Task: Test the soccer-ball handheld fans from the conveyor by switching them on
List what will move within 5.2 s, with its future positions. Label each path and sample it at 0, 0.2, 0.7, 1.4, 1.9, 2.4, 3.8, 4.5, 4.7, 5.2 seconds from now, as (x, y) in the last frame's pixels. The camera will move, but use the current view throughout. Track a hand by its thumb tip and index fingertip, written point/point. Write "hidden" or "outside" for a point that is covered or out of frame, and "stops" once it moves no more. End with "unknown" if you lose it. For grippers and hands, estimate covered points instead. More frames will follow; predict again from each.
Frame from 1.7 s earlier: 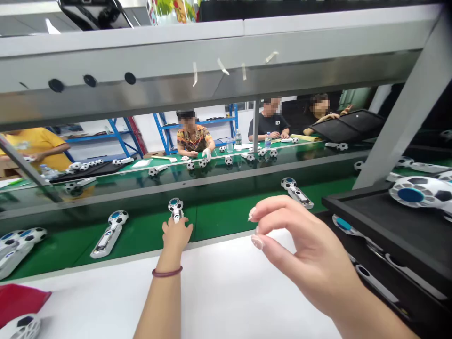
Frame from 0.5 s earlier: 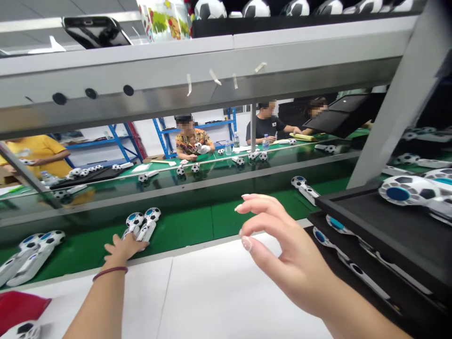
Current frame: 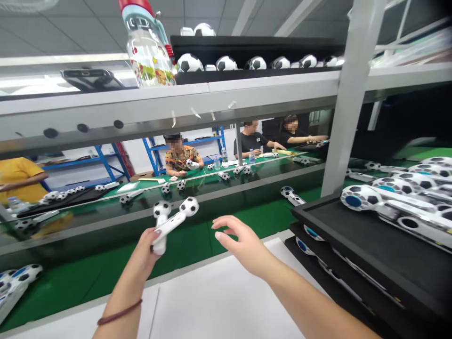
soccer-ball handheld fan: (175, 219) (212, 209) (242, 233) (243, 236) (237, 244) (232, 251) stops
soccer-ball handheld fan: (161, 226) hidden (225, 221) (208, 249) (200, 256) (202, 259) (206, 259) stops
left hand: (160, 231)/(159, 231) (195, 232)/(192, 221) (218, 231)/(214, 221) (203, 234)/(203, 236) (210, 258)/(208, 255) (217, 267)/(209, 249) (217, 265)/(209, 250) (219, 270)/(211, 250) stops
right hand: (216, 235)/(213, 230) (229, 215)/(225, 204) (241, 207)/(238, 202) (239, 218)/(240, 210) (233, 240)/(235, 240) (227, 259)/(230, 243) (228, 261)/(229, 239) (230, 268)/(230, 236) stops

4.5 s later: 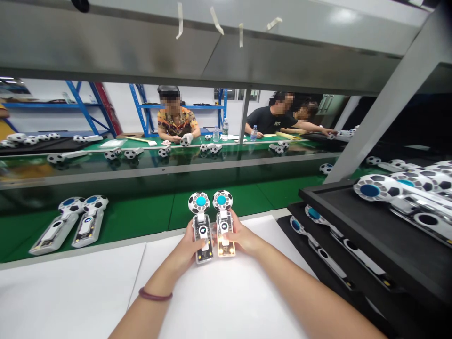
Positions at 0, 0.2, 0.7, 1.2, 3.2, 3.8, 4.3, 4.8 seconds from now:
soccer-ball handheld fan: (224, 224) (224, 224) (225, 223) (225, 224) hidden (257, 183) (245, 192) (244, 192)
soccer-ball handheld fan: (201, 227) (202, 227) (203, 227) (202, 227) hidden (209, 182) (245, 184) (245, 184)
soccer-ball handheld fan: (56, 226) (56, 226) (56, 226) (56, 226) (56, 226) (56, 226) (56, 226) (161, 202)
soccer-ball handheld fan: (90, 220) (90, 220) (90, 220) (90, 220) (90, 220) (90, 220) (90, 220) (184, 197)

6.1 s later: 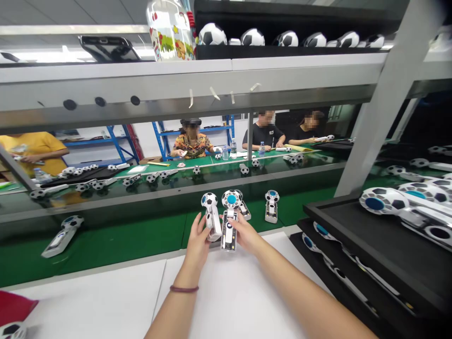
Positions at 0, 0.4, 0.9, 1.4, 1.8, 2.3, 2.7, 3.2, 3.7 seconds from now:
soccer-ball handheld fan: (211, 217) (200, 219) (209, 217) stops
soccer-ball handheld fan: (230, 220) (230, 221) (222, 236) (224, 237) (225, 238) (215, 252) stops
left hand: (209, 224)/(200, 213) (200, 228)/(203, 222) (220, 231)/(224, 233) (223, 232)/(225, 237) (217, 230)/(224, 231) (216, 226)/(211, 216) stops
right hand: (229, 217)/(228, 212) (232, 228)/(229, 215) (224, 251)/(221, 226) (223, 252)/(221, 228) (225, 253)/(222, 228) (215, 275)/(214, 235) (215, 276)/(213, 238) stops

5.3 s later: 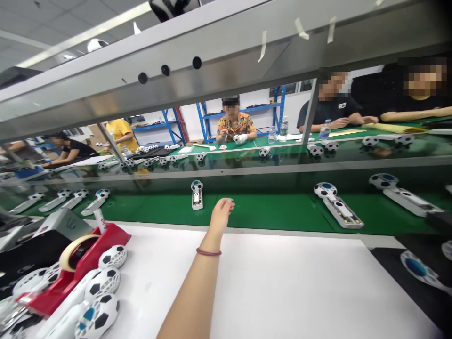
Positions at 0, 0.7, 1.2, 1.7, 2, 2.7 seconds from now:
soccer-ball handheld fan: hidden (317, 189) (396, 193) stops
soccer-ball handheld fan: (197, 194) (205, 191) (233, 192) (335, 193) (325, 198) (323, 204)
left hand: (230, 198)/(233, 200) (210, 197)/(203, 195) unknown

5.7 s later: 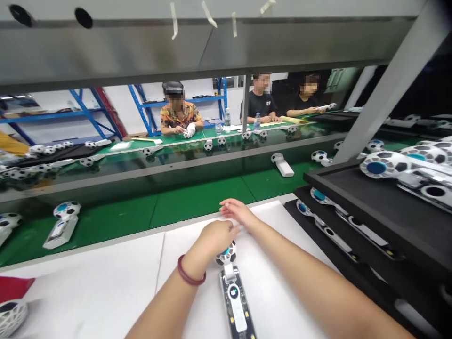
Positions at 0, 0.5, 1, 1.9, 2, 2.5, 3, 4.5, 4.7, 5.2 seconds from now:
soccer-ball handheld fan: (232, 288) (225, 274) (215, 254) (222, 239) (223, 240) (219, 240) (209, 253) (211, 254) (210, 254) (214, 248)
left hand: (239, 225)/(235, 238) (227, 211)/(221, 223) (211, 199)/(208, 213) (221, 207)/(219, 198) (222, 207)/(219, 199) (217, 200)/(216, 204) (212, 196)/(204, 216) (211, 196)/(203, 217) (212, 196)/(204, 216) (216, 199)/(214, 202)
right hand: (223, 203)/(220, 205) (228, 214)/(210, 229) (219, 237)/(210, 248) (231, 227)/(213, 241) (231, 228)/(213, 240) (223, 235)/(212, 240) (208, 282)/(203, 246) (207, 277)/(204, 249) (207, 278)/(204, 249) (210, 276)/(207, 242)

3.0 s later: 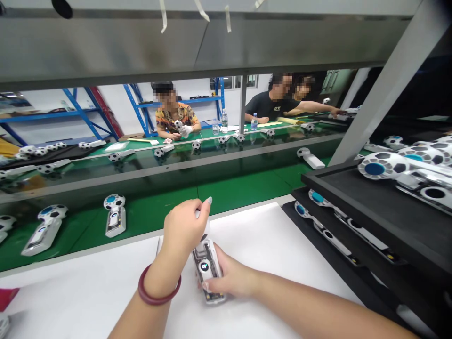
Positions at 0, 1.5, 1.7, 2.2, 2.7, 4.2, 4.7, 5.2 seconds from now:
soccer-ball handheld fan: (204, 261) (205, 262) (205, 263) (209, 255) (218, 231) hidden (174, 194) (186, 196)
soccer-ball handheld fan: (115, 215) (115, 215) (115, 215) (115, 215) (115, 215) (115, 215) (196, 189) (228, 184)
soccer-ball handheld fan: (44, 230) (44, 230) (44, 230) (44, 230) (44, 230) (44, 230) (44, 230) (151, 205)
left hand: (207, 200)/(199, 221) (207, 200)/(198, 222) (207, 199)/(199, 221) (211, 203)/(210, 205) (219, 212)/(231, 212) unknown
right hand: (203, 292)/(199, 252) (202, 287)/(200, 256) (201, 288)/(199, 256) (204, 285)/(202, 248) (216, 250)/(216, 213) (219, 206)/(217, 198) (195, 204)/(201, 193) (220, 184)/(221, 185)

